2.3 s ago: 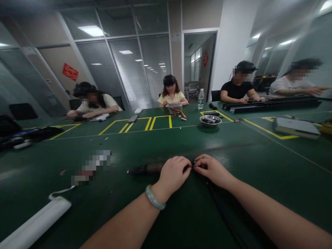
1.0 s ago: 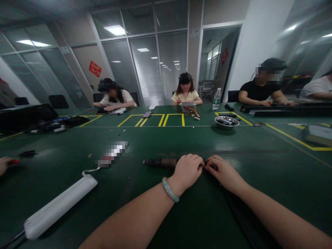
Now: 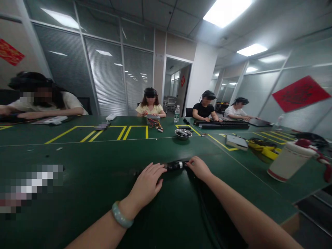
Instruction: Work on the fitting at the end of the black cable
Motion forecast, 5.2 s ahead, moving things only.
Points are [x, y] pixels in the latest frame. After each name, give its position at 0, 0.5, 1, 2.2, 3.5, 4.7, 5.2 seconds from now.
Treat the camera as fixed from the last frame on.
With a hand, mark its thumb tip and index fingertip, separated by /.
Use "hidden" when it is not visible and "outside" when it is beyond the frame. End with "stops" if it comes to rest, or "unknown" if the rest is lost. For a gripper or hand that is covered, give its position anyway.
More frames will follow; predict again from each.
black and brown electric screwdriver with black cable: [167, 167] [227, 161] [229, 161] [228, 156] [231, 156] [218, 157] [146, 172]
left hand: [161, 180]/[168, 171] [166, 185]/[167, 173] [165, 185]/[166, 173] unknown
right hand: [188, 163]/[190, 166] [251, 175]/[254, 179] [253, 176]/[258, 180] [231, 157]/[234, 154] [234, 155]/[242, 158] [224, 161]/[231, 158] [167, 175]/[168, 164]

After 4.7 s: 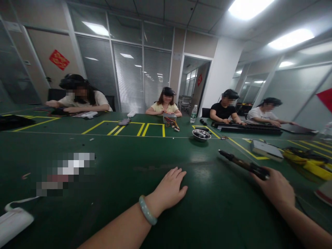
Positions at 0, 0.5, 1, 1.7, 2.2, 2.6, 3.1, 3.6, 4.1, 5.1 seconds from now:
black and brown electric screwdriver with black cable: [245, 165] [167, 172] [144, 174] [144, 172] [145, 176] [145, 185] [144, 193] [143, 190] stops
left hand: [188, 188]/[188, 172] [194, 187]/[200, 171] [195, 191]/[201, 182] [180, 174]/[178, 167] [181, 177]/[181, 173] [185, 184]/[181, 179] [185, 197]/[185, 189] [183, 193]/[183, 187] stops
right hand: [254, 172]/[263, 169] [188, 178]/[189, 166] [159, 185]/[160, 160] [208, 197]/[208, 195] [196, 177]/[193, 171] [196, 181]/[195, 176] [205, 202]/[198, 184] [204, 197]/[201, 184] [201, 202]/[206, 201] [198, 214]/[196, 210]

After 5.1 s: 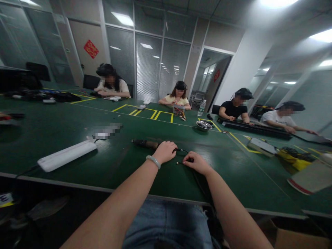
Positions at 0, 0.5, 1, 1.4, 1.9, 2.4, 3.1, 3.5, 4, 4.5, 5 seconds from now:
black and brown electric screwdriver with black cable: [153, 145] [153, 145] [152, 145] [154, 145] [153, 146] [151, 149] [149, 149] [150, 147] [149, 149] [148, 153] [149, 153]
left hand: [176, 152]/[177, 150] [175, 152]/[177, 149] [174, 155]/[177, 152] [176, 153]/[177, 151] [174, 155]/[178, 153] [174, 157]/[176, 154] [171, 157]/[176, 154] [172, 156]/[174, 149] [175, 158]/[175, 152] [174, 162]/[174, 156] [176, 160]/[178, 157]
right hand: [185, 164]/[184, 162] [186, 160]/[185, 156] [185, 160]/[184, 159] [185, 160]/[184, 158] [189, 166]/[187, 161] [178, 158]/[178, 157] [179, 159]/[179, 158] [180, 159]/[180, 159] [181, 161]/[180, 160] stops

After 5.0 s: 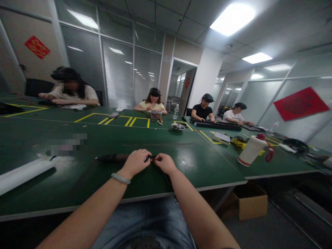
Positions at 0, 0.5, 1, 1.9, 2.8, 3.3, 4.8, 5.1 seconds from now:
left hand: [150, 159]/[152, 157] [151, 159]/[152, 159] [149, 161]/[153, 159] [150, 162]/[152, 159] [154, 165]/[155, 160] [153, 163]/[155, 160] [150, 161]/[152, 158] [150, 161]/[152, 159]

